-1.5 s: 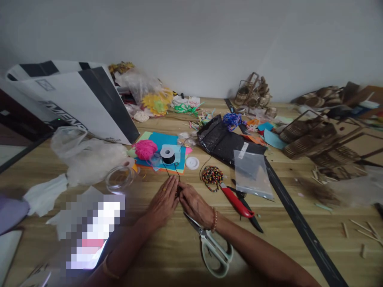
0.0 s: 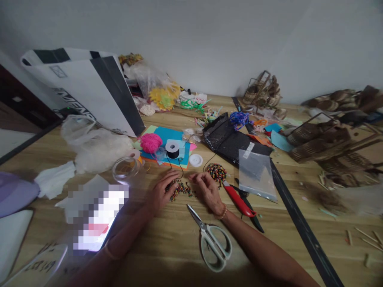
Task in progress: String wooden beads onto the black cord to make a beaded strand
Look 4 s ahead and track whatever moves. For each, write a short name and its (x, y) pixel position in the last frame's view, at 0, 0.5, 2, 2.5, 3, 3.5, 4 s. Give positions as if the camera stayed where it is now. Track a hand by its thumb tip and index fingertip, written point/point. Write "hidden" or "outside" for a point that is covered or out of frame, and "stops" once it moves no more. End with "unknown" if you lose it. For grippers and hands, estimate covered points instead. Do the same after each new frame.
left hand: (177, 184)/(182, 177) (189, 196)/(193, 194) (188, 189)/(189, 192) (192, 187)/(193, 191) (188, 189)/(186, 187) (186, 192)/(184, 188) (185, 191)/(181, 189)
right hand: (198, 178)/(198, 181) (205, 173)/(206, 177) (204, 174)/(205, 177) (202, 175)/(203, 178) (192, 188)/(192, 191) (190, 191)/(190, 194) (202, 175)/(202, 178)

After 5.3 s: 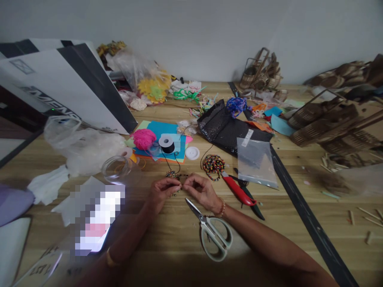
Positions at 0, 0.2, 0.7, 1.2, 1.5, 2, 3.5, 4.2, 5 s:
left hand: (180, 188)/(179, 185) (180, 189)/(179, 186) (181, 189)/(180, 186) (181, 188)/(180, 185) (181, 188)/(180, 185) (181, 188)/(180, 185) (183, 190)/(181, 188) (183, 192)/(180, 192) (184, 193)/(183, 195)
right hand: (184, 186)/(185, 189) (184, 187)/(186, 190) (184, 186)/(185, 189) (183, 187)/(185, 189) (183, 187)/(185, 190) (184, 186)/(186, 190) (182, 193)/(185, 188) (181, 195)/(185, 190) (193, 179)/(192, 182)

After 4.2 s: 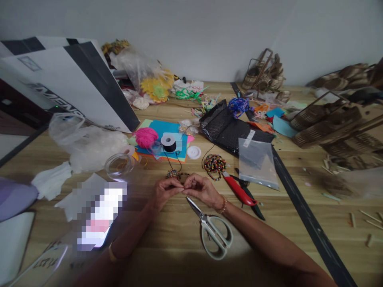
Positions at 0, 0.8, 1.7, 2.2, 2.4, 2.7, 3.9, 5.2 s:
left hand: (184, 190)/(182, 190) (186, 191)/(184, 194) (182, 187)/(184, 189) (179, 183)/(179, 187) (179, 187)/(180, 190) (180, 190)/(182, 191) (180, 185)/(181, 185) (178, 189)/(181, 193)
right hand: (183, 193)/(186, 189) (195, 177)/(194, 181) (184, 190)/(185, 189) (186, 185)/(187, 188) (185, 186)/(186, 190) (186, 183)/(188, 185) (196, 174)/(197, 177) (191, 179)/(193, 181)

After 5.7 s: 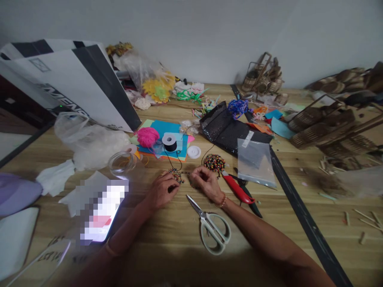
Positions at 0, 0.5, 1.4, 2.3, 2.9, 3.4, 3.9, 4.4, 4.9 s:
left hand: (178, 185)/(179, 188) (184, 181)/(186, 182) (180, 176)/(179, 179) (184, 182)/(182, 186) (184, 182)/(182, 186) (185, 184)/(183, 187) (183, 184)/(182, 189) (185, 186)/(185, 190) (182, 184)/(184, 187)
right hand: (192, 175)/(194, 178) (195, 172)/(197, 175) (191, 181)/(190, 184) (188, 188)/(187, 190) (188, 187)/(188, 189) (187, 187)/(186, 188) (186, 188)/(185, 188) (184, 192)/(183, 186) (184, 190)/(185, 184)

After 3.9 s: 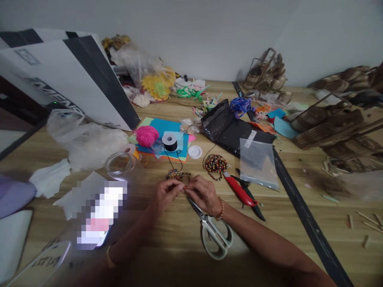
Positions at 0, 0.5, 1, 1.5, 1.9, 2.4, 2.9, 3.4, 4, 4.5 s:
black cord with threaded beads: (186, 179) (186, 180) (186, 179) (189, 179) (191, 180) (188, 177) (190, 176) (194, 180) (195, 186) (193, 185)
left hand: (184, 187)/(183, 191) (186, 189)/(186, 192) (183, 187)/(185, 189) (181, 183)/(183, 186) (176, 179)/(177, 179) (174, 183)/(180, 182) (175, 183)/(176, 182) (176, 182)/(176, 184) (178, 186)/(178, 186) (181, 188)/(183, 187)
right hand: (187, 191)/(186, 191) (186, 195)/(184, 189) (186, 193)/(187, 187) (189, 185)/(189, 189) (193, 179)/(193, 183) (192, 181)/(192, 186) (193, 178)/(194, 182) (198, 170)/(199, 173) (203, 170)/(204, 172) (200, 172)/(201, 175)

